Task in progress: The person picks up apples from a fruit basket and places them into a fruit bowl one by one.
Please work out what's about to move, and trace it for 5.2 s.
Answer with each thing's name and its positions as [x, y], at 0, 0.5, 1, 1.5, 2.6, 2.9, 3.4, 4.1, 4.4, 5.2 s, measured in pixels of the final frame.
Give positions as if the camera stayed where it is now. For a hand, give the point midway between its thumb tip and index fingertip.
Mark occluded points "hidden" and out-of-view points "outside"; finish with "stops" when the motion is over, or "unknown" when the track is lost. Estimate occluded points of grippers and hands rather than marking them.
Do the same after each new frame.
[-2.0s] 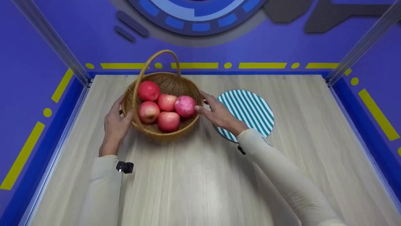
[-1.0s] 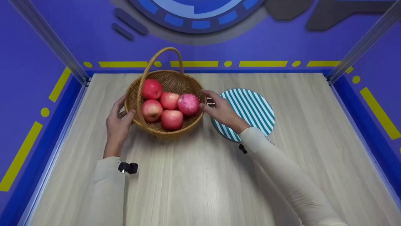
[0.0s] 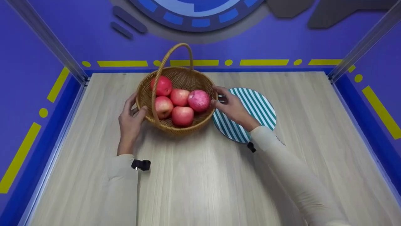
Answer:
mottled pink apple: [199, 100] [201, 99] [201, 100] [201, 99] [201, 100] [202, 101] [201, 101] [199, 96] [201, 95] [211, 89]
right hand: [214, 97] [216, 95] [216, 96] [216, 91] [200, 100] [200, 102] [200, 102] [201, 96] [204, 95] [216, 90]

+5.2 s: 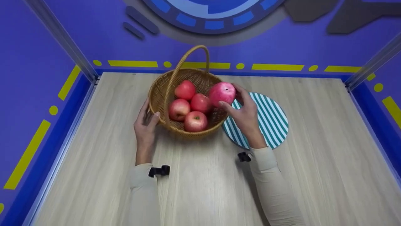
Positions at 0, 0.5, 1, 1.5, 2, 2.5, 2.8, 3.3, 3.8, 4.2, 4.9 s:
mottled pink apple: [222, 94] [234, 91] [247, 89] [252, 92] [254, 96] [251, 99] stops
right hand: [228, 95] [239, 92] [251, 90] [257, 93] [259, 96] [258, 99] [257, 100] [258, 99] [257, 93] [245, 93] [223, 100]

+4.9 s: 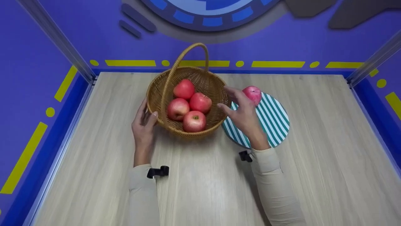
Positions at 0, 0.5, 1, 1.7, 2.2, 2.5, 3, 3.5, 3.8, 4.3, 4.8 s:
red-yellow apple: [194, 122] [194, 122] [194, 122] [194, 122] [194, 123] [194, 124] [193, 123] [193, 117] [197, 109] [203, 106] [209, 103]
right hand: [223, 99] [216, 104] [209, 108] [199, 117] [200, 124] [199, 125] [199, 125] [197, 118] [200, 111] [209, 107] [214, 105]

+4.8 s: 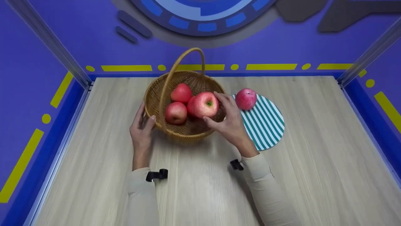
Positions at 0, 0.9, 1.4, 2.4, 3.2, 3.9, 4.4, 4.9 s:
red-yellow apple: [206, 105] [223, 96] [242, 91] [268, 92] [271, 99] [269, 103] stops
right hand: [211, 107] [229, 99] [247, 95] [273, 95] [276, 100] [274, 104] stops

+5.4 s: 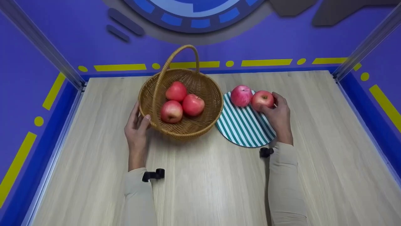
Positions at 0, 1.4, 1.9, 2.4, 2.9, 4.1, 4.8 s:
red apple: [193, 105] [193, 105] [193, 105] [193, 105] [193, 105] [193, 105] [196, 113]
right hand: [268, 102] [263, 94] [254, 93] [237, 96] [223, 97] [201, 101] [199, 110]

